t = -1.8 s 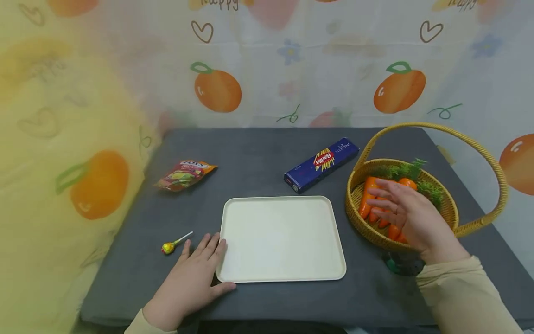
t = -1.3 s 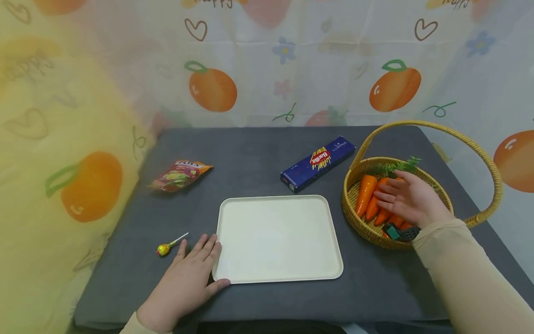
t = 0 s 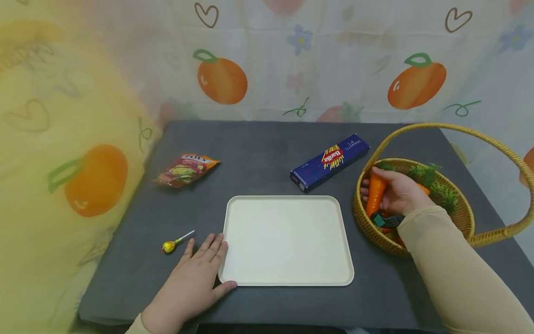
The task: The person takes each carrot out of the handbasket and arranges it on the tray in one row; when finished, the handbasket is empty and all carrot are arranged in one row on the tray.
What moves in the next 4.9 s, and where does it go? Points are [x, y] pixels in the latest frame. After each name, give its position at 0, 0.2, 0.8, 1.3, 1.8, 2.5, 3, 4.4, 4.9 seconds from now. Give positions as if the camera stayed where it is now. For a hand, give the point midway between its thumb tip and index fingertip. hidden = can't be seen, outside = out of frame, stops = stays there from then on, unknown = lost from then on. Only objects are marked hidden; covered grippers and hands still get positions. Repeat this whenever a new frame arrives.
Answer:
orange carrot with green top: [375, 193] [380, 192] [358, 194] [294, 210] [253, 240] [239, 242] stops
orange carrot with green top: [388, 205] [388, 205] [388, 205] [388, 205] [388, 205] [388, 205] [388, 205] [388, 205] [373, 186]
right hand: [361, 172] [368, 166] [351, 164] [283, 183] [245, 209] [245, 217] [255, 217] [403, 180] [385, 177]

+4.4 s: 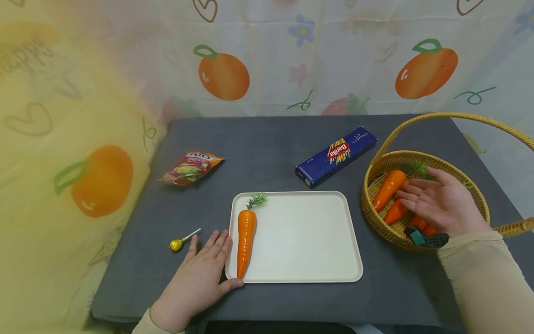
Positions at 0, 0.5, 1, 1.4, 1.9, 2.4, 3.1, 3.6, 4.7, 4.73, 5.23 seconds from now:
orange carrot with green top: [389, 189] [383, 183] [381, 182] [390, 175] [390, 178] [343, 199] [296, 228] [286, 239] [263, 240] stops
right hand: [413, 174] [394, 171] [373, 161] [381, 155] [381, 156] [330, 177] [288, 206] [282, 215] [289, 209] [292, 206] [380, 161]

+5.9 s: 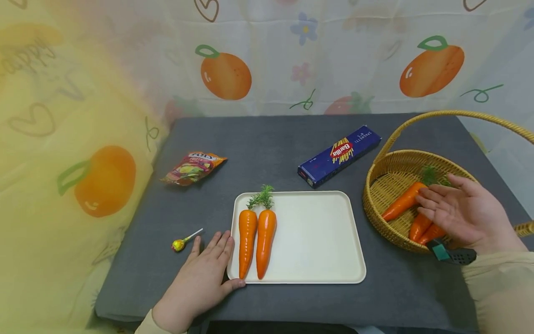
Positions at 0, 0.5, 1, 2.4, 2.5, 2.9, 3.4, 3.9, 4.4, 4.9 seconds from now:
orange carrot with green top: [405, 201] [395, 192] [389, 182] [399, 180] [389, 186] [352, 209] [319, 231] [300, 241] [286, 243] [280, 240]
right hand: [434, 182] [423, 180] [405, 172] [400, 152] [390, 155] [347, 172] [315, 195] [300, 207] stops

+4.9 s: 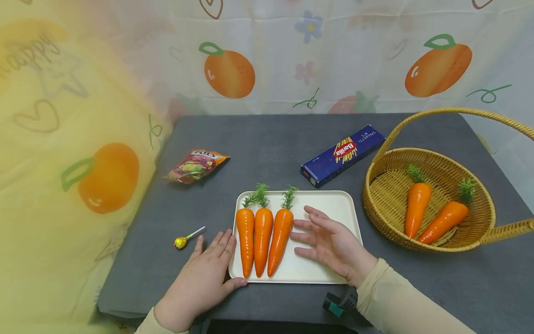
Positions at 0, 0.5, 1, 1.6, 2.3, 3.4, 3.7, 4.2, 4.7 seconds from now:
orange carrot with green top: [416, 208] [416, 208] [416, 208] [416, 208] [416, 208] [384, 192] [386, 191] [391, 188] [401, 184]
right hand: [300, 209] [306, 204] [362, 177] [437, 167] [453, 182] [394, 168] [374, 170] [374, 168] [386, 160]

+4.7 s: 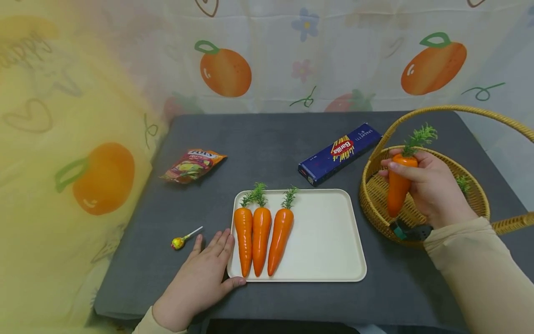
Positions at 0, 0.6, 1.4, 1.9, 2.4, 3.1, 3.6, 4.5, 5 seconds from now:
orange carrot with green top: [400, 183] [392, 181] [326, 229] [306, 237] [297, 238] stops
orange carrot with green top: [439, 219] [439, 219] [439, 219] [439, 219] [439, 219] [439, 219] [412, 204] [382, 187] [397, 182]
right hand: [383, 159] [379, 157] [315, 196] [316, 203] [324, 200] unknown

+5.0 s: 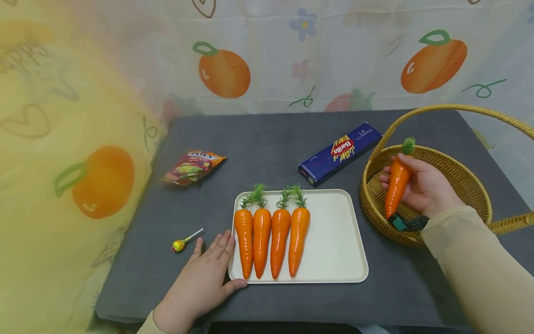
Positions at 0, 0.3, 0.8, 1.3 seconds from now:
orange carrot with green top: [397, 185] [403, 185] [358, 216] [325, 234]
right hand: [386, 157] [396, 155] [348, 178] [323, 198]

